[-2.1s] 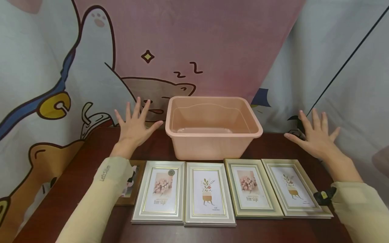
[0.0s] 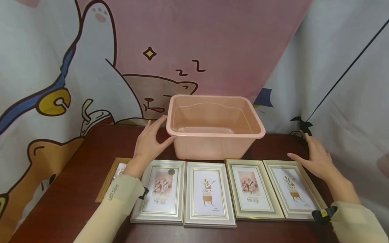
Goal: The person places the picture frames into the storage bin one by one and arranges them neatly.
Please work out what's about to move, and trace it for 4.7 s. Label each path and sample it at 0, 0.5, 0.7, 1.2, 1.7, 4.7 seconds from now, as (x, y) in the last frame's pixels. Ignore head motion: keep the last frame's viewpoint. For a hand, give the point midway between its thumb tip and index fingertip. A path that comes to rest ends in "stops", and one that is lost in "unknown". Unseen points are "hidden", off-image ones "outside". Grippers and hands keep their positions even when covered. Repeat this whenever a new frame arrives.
right hand: (303, 143) (302, 149) (303, 151) (307, 158) (310, 173) unknown

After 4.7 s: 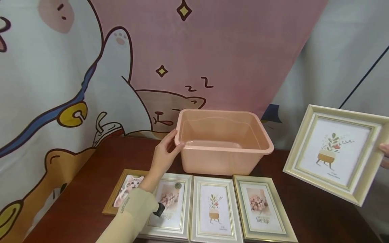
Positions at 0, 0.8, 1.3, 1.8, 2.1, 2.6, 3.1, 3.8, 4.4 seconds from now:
cream picture frame with plant illustration: hidden hidden (288, 104) (271, 109) (264, 114) (257, 125) (255, 133) (253, 137) (255, 138)

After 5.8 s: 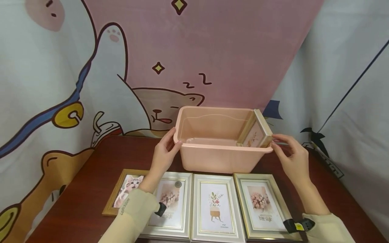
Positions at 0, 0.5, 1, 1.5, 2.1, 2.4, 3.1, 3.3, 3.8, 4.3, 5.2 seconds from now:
pale gold picture frame with rose photo: (263, 205) (263, 205) (263, 205) (263, 205) (263, 205) (263, 205) (263, 205) (262, 206) (262, 206) (262, 204) (275, 204)
right hand: (278, 140) (282, 143) (285, 147) (287, 152) (289, 161) (287, 167) (280, 178) (279, 181) (278, 183) (280, 181) (302, 176)

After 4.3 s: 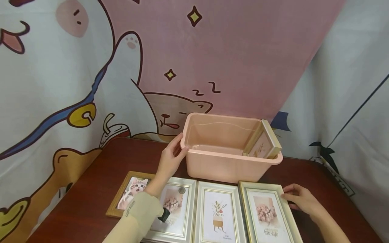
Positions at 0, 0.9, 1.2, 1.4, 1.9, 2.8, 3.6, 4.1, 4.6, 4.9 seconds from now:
pale gold picture frame with rose photo: (268, 216) (282, 216) (287, 210) (287, 203) (283, 182) (275, 132) (266, 121) (266, 124) (262, 128) (260, 132)
right hand: (287, 193) (311, 189) (324, 184) (329, 179) (329, 158) (326, 121) (308, 117) (301, 123) (290, 125) (282, 128)

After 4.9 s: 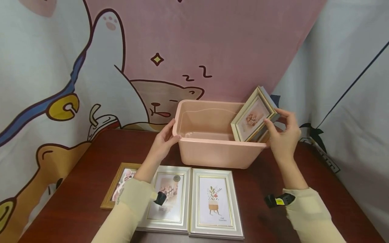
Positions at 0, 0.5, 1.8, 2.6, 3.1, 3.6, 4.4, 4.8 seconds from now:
pale gold picture frame with rose photo: (253, 118) (251, 126) stops
right hand: (275, 113) (266, 122) (267, 130) (271, 133) (277, 139) (271, 148) (254, 161) (246, 167)

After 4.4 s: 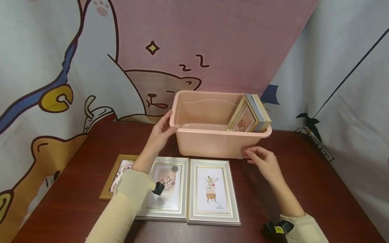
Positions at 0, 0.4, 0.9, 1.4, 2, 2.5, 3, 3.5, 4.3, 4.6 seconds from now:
white picture frame with plant illustration: (212, 190) (212, 190) (212, 190) (213, 193) (214, 195) (216, 194) (221, 190) (224, 184) (230, 155) (234, 133)
right hand: (251, 151) (243, 158) (232, 163) (232, 169) (234, 168) (235, 164) (242, 158) (249, 150) (264, 119) (275, 99)

